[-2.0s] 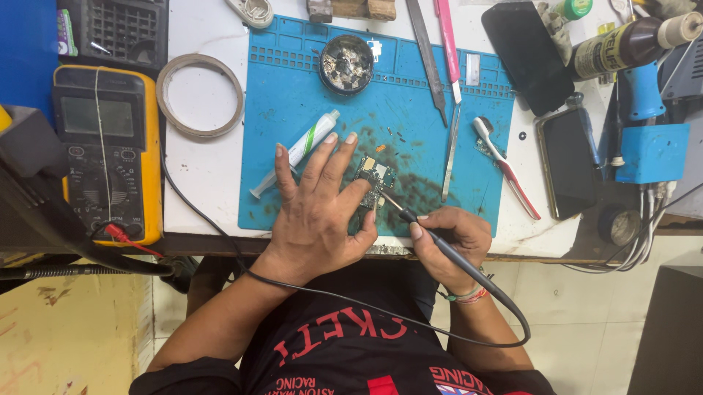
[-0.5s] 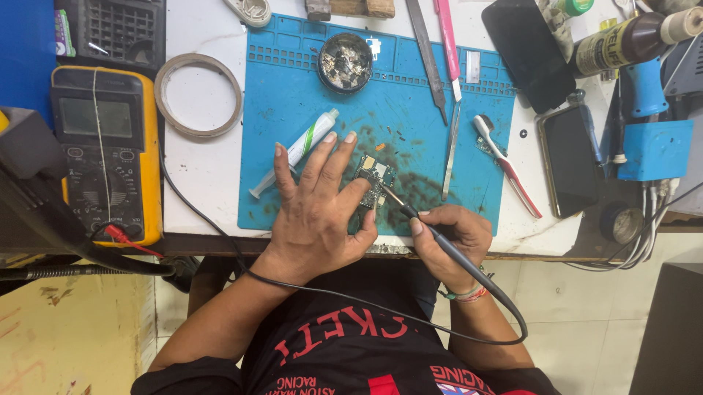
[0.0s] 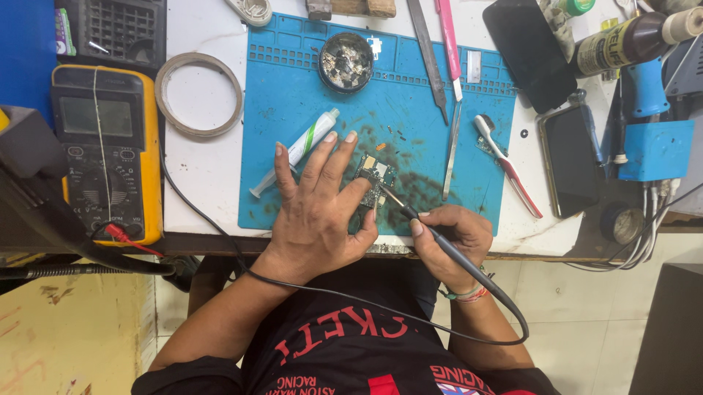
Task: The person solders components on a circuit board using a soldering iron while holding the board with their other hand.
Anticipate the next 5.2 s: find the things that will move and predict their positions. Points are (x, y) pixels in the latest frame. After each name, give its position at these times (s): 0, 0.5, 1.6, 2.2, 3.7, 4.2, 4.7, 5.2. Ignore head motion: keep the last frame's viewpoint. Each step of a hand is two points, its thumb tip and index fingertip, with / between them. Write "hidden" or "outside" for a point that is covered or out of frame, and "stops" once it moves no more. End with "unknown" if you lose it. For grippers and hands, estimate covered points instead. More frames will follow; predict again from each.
left hand: (373, 212)/(362, 190) (372, 212)/(361, 189) (372, 212)/(362, 190) (373, 211)/(362, 189) (373, 212)/(362, 190) (369, 216)/(368, 176) (372, 222)/(366, 156) (379, 222)/(361, 165)
right hand: (418, 221)/(426, 218) (418, 223)/(425, 220) (417, 221)/(425, 218) (418, 221)/(425, 218) (418, 221)/(426, 218) (426, 223)/(432, 219) (431, 220)/(438, 216) (438, 220)/(445, 215)

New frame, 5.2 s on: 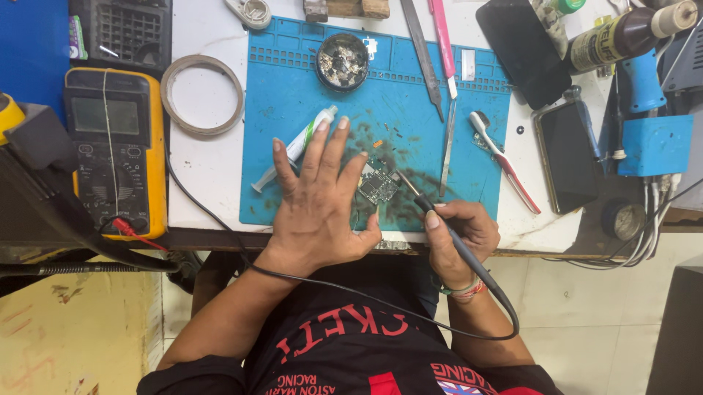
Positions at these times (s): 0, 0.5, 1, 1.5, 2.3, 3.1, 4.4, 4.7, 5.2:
corded soldering iron with dark handle: (451, 236) (449, 235) (437, 239) stops
left hand: (376, 217)/(357, 161) (379, 212)/(361, 165) (374, 214)/(353, 176) stops
right hand: (434, 215)/(441, 210) (431, 215)/(439, 210) (411, 217)/(420, 214) stops

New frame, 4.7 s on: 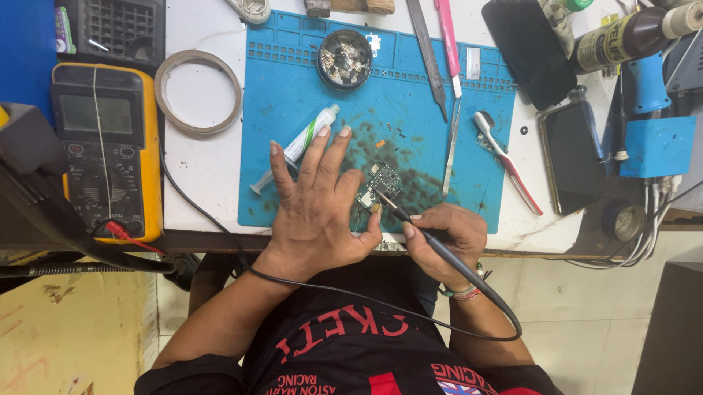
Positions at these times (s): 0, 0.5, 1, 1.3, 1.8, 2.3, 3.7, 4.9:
right hand: (409, 223)/(418, 220) (409, 221)/(420, 218) (411, 221)/(420, 218) (410, 221)/(420, 218) (410, 221)/(420, 218) (410, 221)/(420, 217) (409, 220)/(418, 217) (423, 220)/(431, 214)

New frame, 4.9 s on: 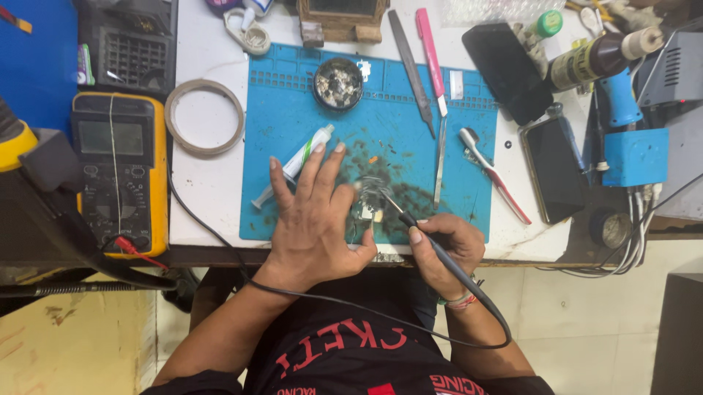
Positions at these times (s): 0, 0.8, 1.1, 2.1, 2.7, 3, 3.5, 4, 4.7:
left hand: (368, 232)/(348, 196) (367, 228)/(352, 183) (365, 229)/(345, 185) stops

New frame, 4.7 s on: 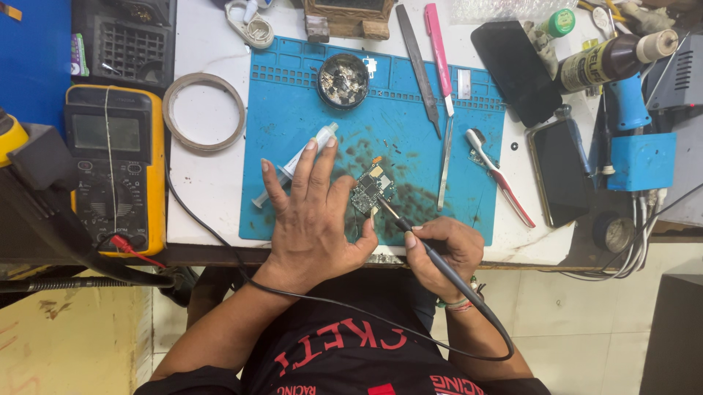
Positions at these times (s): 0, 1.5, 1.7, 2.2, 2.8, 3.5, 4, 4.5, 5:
right hand: (411, 233)/(420, 231) (411, 234)/(420, 233) (411, 235)/(420, 233) (417, 234)/(426, 232) (406, 243)/(415, 238) stops

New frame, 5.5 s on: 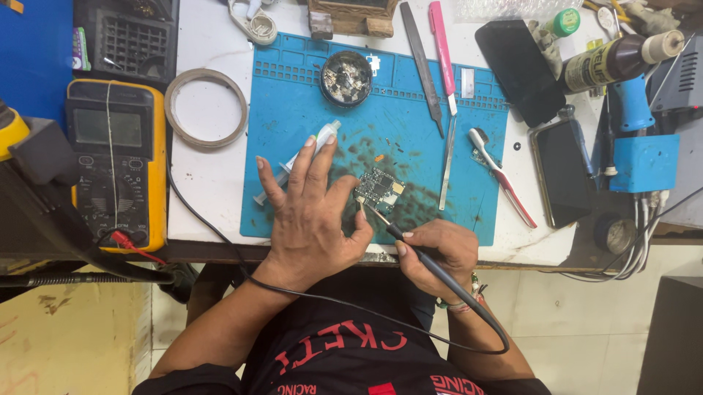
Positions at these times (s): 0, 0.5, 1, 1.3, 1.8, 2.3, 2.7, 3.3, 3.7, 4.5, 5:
small green circuit board: (379, 190) (381, 188) (381, 193) (382, 191) (382, 191) (381, 186) (382, 187) (384, 186) (384, 187) (385, 180) (386, 176)
corded soldering iron with dark handle: (427, 261) (430, 263) (437, 251) (438, 255) (440, 248) (438, 258) (434, 261) (433, 261) (432, 260) (429, 257) (428, 253)
right hand: (402, 241)/(410, 236) (403, 241)/(411, 237) (416, 227)/(425, 224) (418, 228)/(425, 225) (420, 225)/(429, 222) (414, 231)/(422, 230) (410, 234)/(419, 232) (408, 237)/(419, 235) (406, 238)/(416, 236) (406, 232)/(416, 232) (405, 229)/(416, 227)

